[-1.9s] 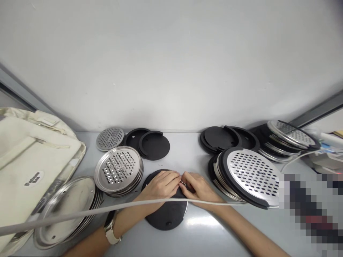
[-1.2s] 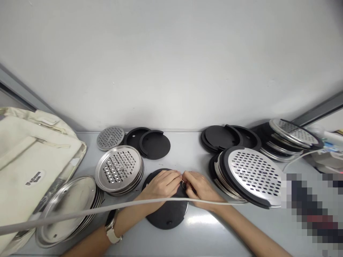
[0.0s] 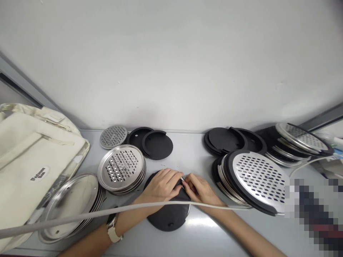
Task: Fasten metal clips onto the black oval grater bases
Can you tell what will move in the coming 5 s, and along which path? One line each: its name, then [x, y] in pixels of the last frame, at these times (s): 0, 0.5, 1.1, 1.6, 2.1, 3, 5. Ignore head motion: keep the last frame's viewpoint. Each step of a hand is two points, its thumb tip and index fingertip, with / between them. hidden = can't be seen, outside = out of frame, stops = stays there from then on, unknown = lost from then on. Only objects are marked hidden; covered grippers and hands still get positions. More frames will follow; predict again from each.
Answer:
left hand: [180, 185]/[184, 178] [180, 187]/[185, 183] [180, 187]/[186, 183] [181, 186]/[185, 181] [183, 185]/[185, 183] [183, 186]/[185, 187] unknown

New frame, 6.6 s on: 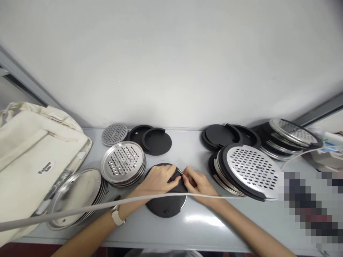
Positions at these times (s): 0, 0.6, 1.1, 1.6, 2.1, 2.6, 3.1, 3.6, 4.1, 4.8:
left hand: [178, 177]/[172, 177] [178, 177]/[183, 168] [178, 177]/[183, 170] [179, 177]/[182, 172] [178, 178]/[182, 171] [176, 173]/[180, 176] [177, 175]/[179, 176] [175, 177]/[170, 179] [179, 177]/[175, 179] [179, 174]/[176, 175]
right hand: [184, 177]/[187, 182] [184, 177]/[188, 181] [185, 176]/[190, 182] [184, 177]/[188, 182] [183, 178]/[188, 183] [185, 177]/[191, 185] [183, 178]/[188, 181] [184, 174]/[187, 180] [184, 172]/[187, 180] [185, 170]/[187, 176]

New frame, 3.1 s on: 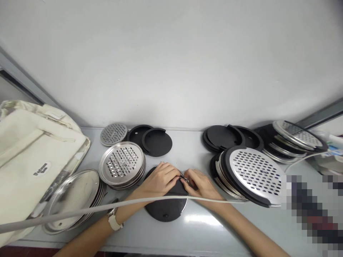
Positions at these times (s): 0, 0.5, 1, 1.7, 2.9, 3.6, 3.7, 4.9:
black oval grater base: [166, 193] [166, 193] [169, 195] [172, 192] stops
small metal clip: [183, 177] [181, 173] [182, 173] [182, 169] [184, 170] stops
left hand: [178, 178]/[180, 179] [176, 180]/[170, 181] [179, 180]/[176, 182] [180, 177]/[177, 177] [181, 177]/[183, 166] [181, 177]/[181, 168] [181, 177]/[182, 168] [182, 177]/[186, 172]
right hand: [184, 181]/[189, 184] [185, 177]/[188, 183] [185, 175]/[188, 182] [186, 172]/[188, 179] [187, 174]/[189, 181] [188, 174]/[188, 179] [188, 174]/[189, 180] [189, 175]/[185, 177]

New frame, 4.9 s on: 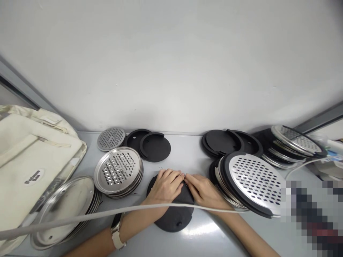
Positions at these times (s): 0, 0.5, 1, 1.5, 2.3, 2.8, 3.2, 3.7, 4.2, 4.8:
left hand: [181, 184]/[184, 179] [182, 184]/[186, 177] [182, 184]/[187, 177] [181, 184]/[186, 179] [183, 185]/[189, 174] [177, 180]/[177, 177] [176, 182]/[176, 182] [178, 183]/[183, 172] stops
right hand: [188, 182]/[184, 184] [187, 180]/[187, 186] [188, 181]/[187, 188] [189, 183]/[186, 188] [190, 184]/[185, 187] [189, 181]/[192, 189] [189, 180]/[189, 185] [187, 180]/[188, 186] [187, 181]/[189, 187] [187, 180]/[191, 188]

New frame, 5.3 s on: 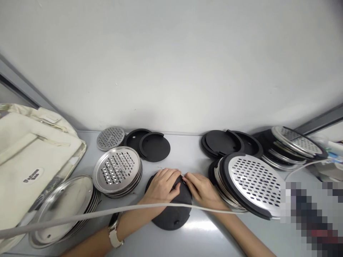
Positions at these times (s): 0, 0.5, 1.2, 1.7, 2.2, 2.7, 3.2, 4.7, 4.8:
left hand: [178, 183]/[183, 176] [178, 182]/[183, 175] [178, 183]/[182, 166] [179, 183]/[185, 176] [179, 183]/[185, 176] [181, 183]/[185, 176] [181, 184]/[186, 177] [178, 185]/[174, 187] [178, 184]/[174, 188]
right hand: [185, 180]/[189, 188] [185, 181]/[187, 188] [186, 180]/[190, 188] [186, 180]/[189, 188] [186, 181]/[187, 188] [186, 182]/[189, 189] [188, 182]/[192, 190] [189, 177]/[185, 181] [189, 177]/[183, 179]

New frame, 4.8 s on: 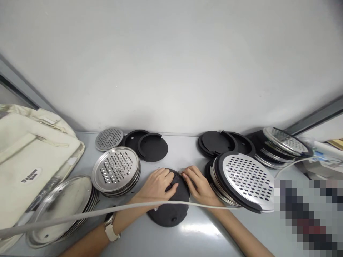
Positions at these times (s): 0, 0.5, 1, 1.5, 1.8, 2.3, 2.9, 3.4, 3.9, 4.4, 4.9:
left hand: [175, 183]/[172, 186] [175, 183]/[172, 185] [175, 183]/[172, 185] [175, 183]/[172, 185] [175, 183]/[172, 185] [175, 183]/[173, 185] [172, 174]/[174, 175] [177, 172]/[178, 172] [176, 169]/[179, 171] [173, 172]/[176, 173] [170, 173]/[174, 173]
right hand: [186, 176]/[180, 178] [184, 177]/[176, 173] [182, 176]/[176, 174] [183, 175]/[178, 176] [182, 173]/[181, 176] [181, 174]/[181, 177] [178, 171]/[178, 174] [181, 172]/[180, 175] [176, 183]/[180, 167] [175, 184]/[174, 175] [175, 194]/[183, 183]

